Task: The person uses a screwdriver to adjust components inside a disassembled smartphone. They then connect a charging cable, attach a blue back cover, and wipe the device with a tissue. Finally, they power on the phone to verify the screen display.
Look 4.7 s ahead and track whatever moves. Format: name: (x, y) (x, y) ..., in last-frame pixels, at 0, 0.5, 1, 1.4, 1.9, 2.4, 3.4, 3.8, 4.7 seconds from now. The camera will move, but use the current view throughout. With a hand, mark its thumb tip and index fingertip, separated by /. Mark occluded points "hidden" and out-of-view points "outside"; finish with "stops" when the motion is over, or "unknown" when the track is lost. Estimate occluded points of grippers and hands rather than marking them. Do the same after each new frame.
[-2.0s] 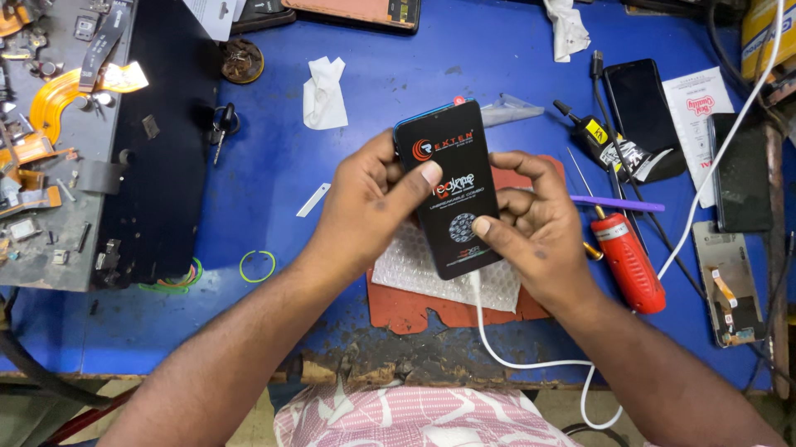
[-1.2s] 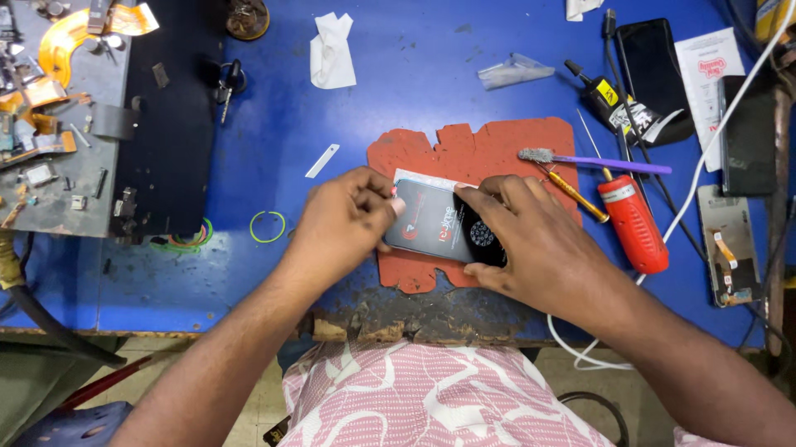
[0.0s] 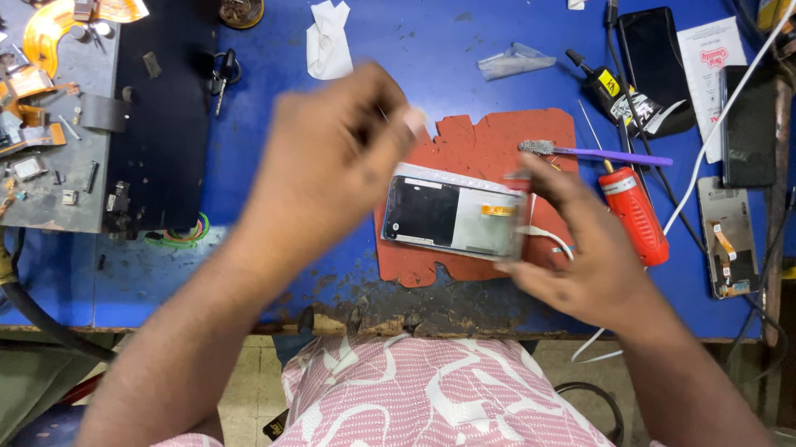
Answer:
blue smartphone with loose display: (454, 217) (461, 223) (457, 219) (457, 219) (457, 219) (457, 219) (422, 200) (419, 199) (418, 194)
white tissue: (327, 42) (333, 45) (363, 62) (421, 261) (421, 269) (432, 256) (403, 221) (401, 218) (402, 214)
left hand: (409, 118)/(392, 129) (305, 41)/(303, 30) (331, 63)/(335, 70) (395, 231)/(417, 237) (406, 242)/(405, 253) (398, 268)/(395, 238) (389, 251)/(381, 177) stops
right hand: (507, 269)/(528, 162) (688, 269)/(739, 215) (699, 261)/(732, 232) (475, 262)/(475, 232) (454, 274)/(449, 255) (469, 247)/(456, 251) (404, 231)/(401, 214) (402, 229)/(399, 209) (406, 225)/(402, 206)

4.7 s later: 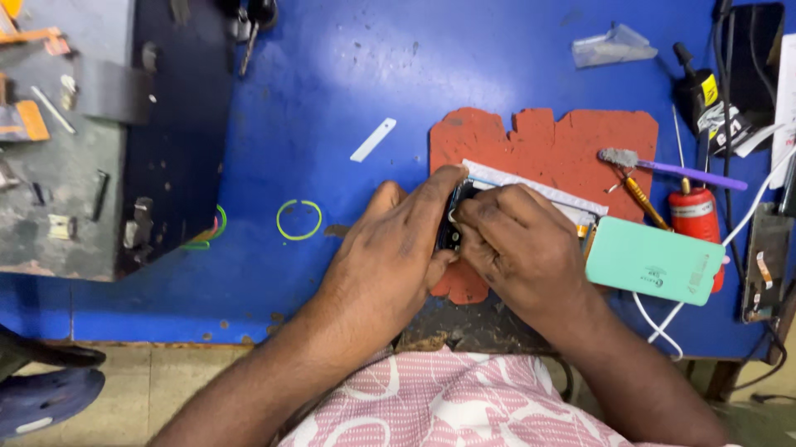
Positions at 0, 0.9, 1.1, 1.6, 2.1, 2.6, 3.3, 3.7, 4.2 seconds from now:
blue smartphone with loose display: (473, 194) (470, 198) (470, 198) (467, 201) (466, 193) (465, 198) (463, 195) (466, 193) (515, 233)
white tissue: (453, 216) hidden hidden hidden hidden hidden hidden hidden (592, 214)
right hand: (461, 234)/(464, 214) (460, 235)/(460, 215) (460, 238)/(461, 216) (458, 239)/(457, 217) (455, 239)/(455, 218) (453, 240)/(453, 219) (452, 241)/(452, 217) (453, 236)/(451, 212) (591, 214)/(592, 207)

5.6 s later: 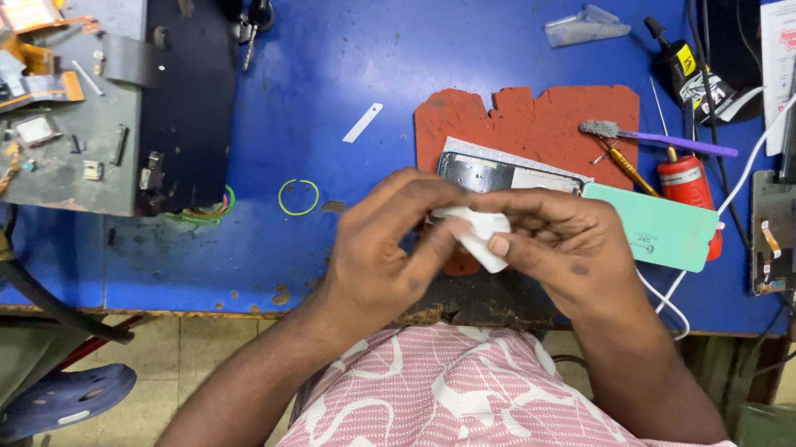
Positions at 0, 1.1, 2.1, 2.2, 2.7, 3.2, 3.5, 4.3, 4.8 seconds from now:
blue smartphone with loose display: (510, 180) (510, 180) (441, 159) (441, 158) (440, 155) (443, 156) (446, 154) (510, 161) (502, 160)
white tissue: (479, 233) (537, 224) (439, 189) (438, 188) (440, 202) (442, 203) (443, 203) (597, 100) (591, 108)
left hand: (454, 219)/(451, 194) (419, 224)/(418, 216) (407, 227)/(408, 210) (407, 226)/(409, 209) (431, 253)/(441, 217) (426, 255)/(443, 216) (428, 254)/(444, 215) (419, 238)/(434, 211) (409, 248)/(425, 212)
right hand: (499, 236)/(489, 190) (516, 223)/(537, 215) (456, 202)/(451, 186) (456, 201)/(451, 186) (452, 203)/(450, 187) (451, 203)/(450, 187) (455, 201)/(455, 188) (627, 131)/(645, 109) (653, 335)/(671, 292)

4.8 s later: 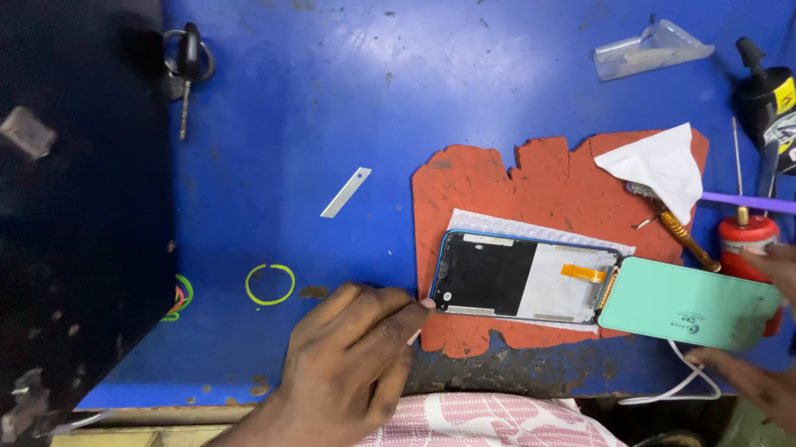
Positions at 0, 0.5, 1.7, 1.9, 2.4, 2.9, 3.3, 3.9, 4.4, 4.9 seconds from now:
blue smartphone with loose display: (522, 278) (526, 270) (490, 310) (487, 310) (492, 305) (507, 372) (499, 399) (514, 398) (536, 390) (592, 446)
white charging cable: (694, 370) (694, 370) (694, 370) (694, 370) (694, 370) (689, 401) (564, 409) (556, 409) (558, 412) (570, 423)
left hand: (400, 343)/(420, 305) (404, 330)/(423, 297) (387, 335)/(399, 308) (389, 331)/(399, 305) (391, 325)/(400, 301) (448, 360)/(442, 286) (477, 358)/(493, 300) (508, 354)/(510, 315) (546, 366)/(546, 303) (575, 379)/(575, 327)
right hand: (677, 348)/(704, 299) (698, 334)/(716, 298) (473, 331)/(482, 252) (470, 335)/(475, 256) (470, 336)/(484, 251) (454, 350)/(549, 338) (519, 364)/(533, 287) (524, 359)/(523, 320) (543, 350)/(542, 309) (630, 357)/(654, 325)

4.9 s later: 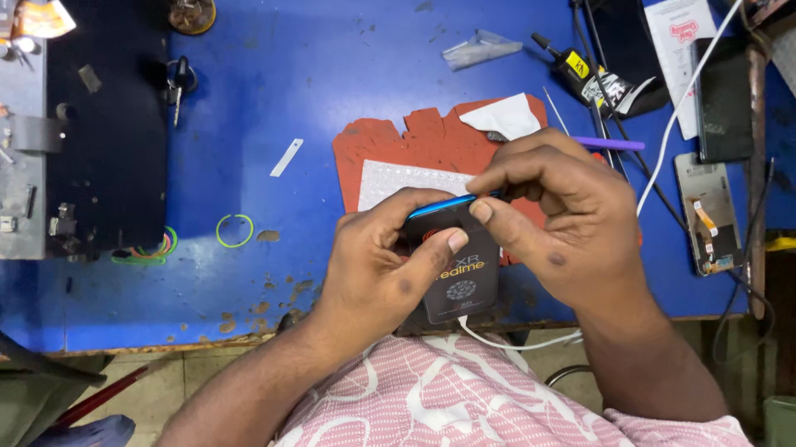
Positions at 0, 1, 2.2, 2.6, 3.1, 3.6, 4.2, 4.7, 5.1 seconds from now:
blue smartphone with loose display: (458, 263) (456, 264) (457, 267) (455, 266) (451, 251) (451, 107) (456, 34) (422, 30) (426, 32)
white charging cable: (522, 348) (523, 363) (524, 374) (524, 374) (519, 355) (545, 312) (545, 271) (543, 267) (534, 264)
left hand: (457, 241)/(457, 211) (455, 228)/(461, 201) (447, 216)/(452, 197) (446, 215)/(452, 193) (444, 215)/(448, 186) (449, 48)/(450, 7) (442, 91)/(436, 50) (424, 84)/(420, 48) (427, 75)/(427, 50)
right hand: (482, 211)/(484, 181) (472, 214)/(484, 201) (463, 202)/(473, 192) (463, 201)/(472, 191) (482, 195)/(505, 145) (472, 177)/(458, 133) (470, 102)/(469, 53) (471, 118)/(459, 78) (474, 111)/(453, 80)

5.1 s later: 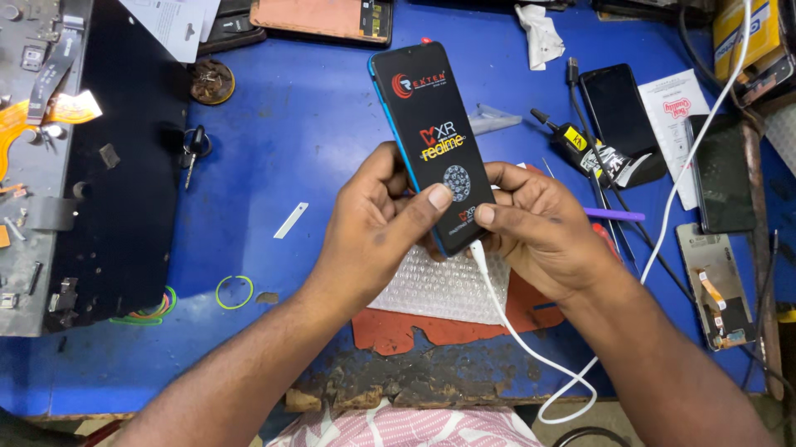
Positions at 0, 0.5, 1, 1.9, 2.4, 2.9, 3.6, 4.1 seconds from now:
blue smartphone with loose display: (435, 147) (424, 165) (430, 183) (435, 167) (420, 172) (413, 165) (420, 178) (430, 182)
white tissue: (528, 179) (528, 179) (528, 179) (528, 179) (519, 196) (610, 165) (626, 186) (626, 186)
white charging cable: (547, 361) (565, 351) (601, 403) (544, 365) stops
bubble wrap sheet: (442, 287) (442, 287) (442, 287) (442, 287) (442, 287) (442, 287) (475, 298) (482, 290)
left hand: (437, 189)/(437, 163) (433, 177)/(416, 141) (403, 185)/(400, 145) (376, 154)/(468, 142) (366, 160)/(461, 145) (353, 161)/(449, 140) (362, 170)/(464, 149) (388, 167)/(461, 179)
right hand: (481, 211)/(461, 181) (473, 226)/(476, 190) (483, 238)/(496, 215) (455, 234)/(443, 191) (537, 209)/(536, 187) (614, 168)/(614, 153) (476, 272)/(486, 243) (497, 177)/(497, 131)

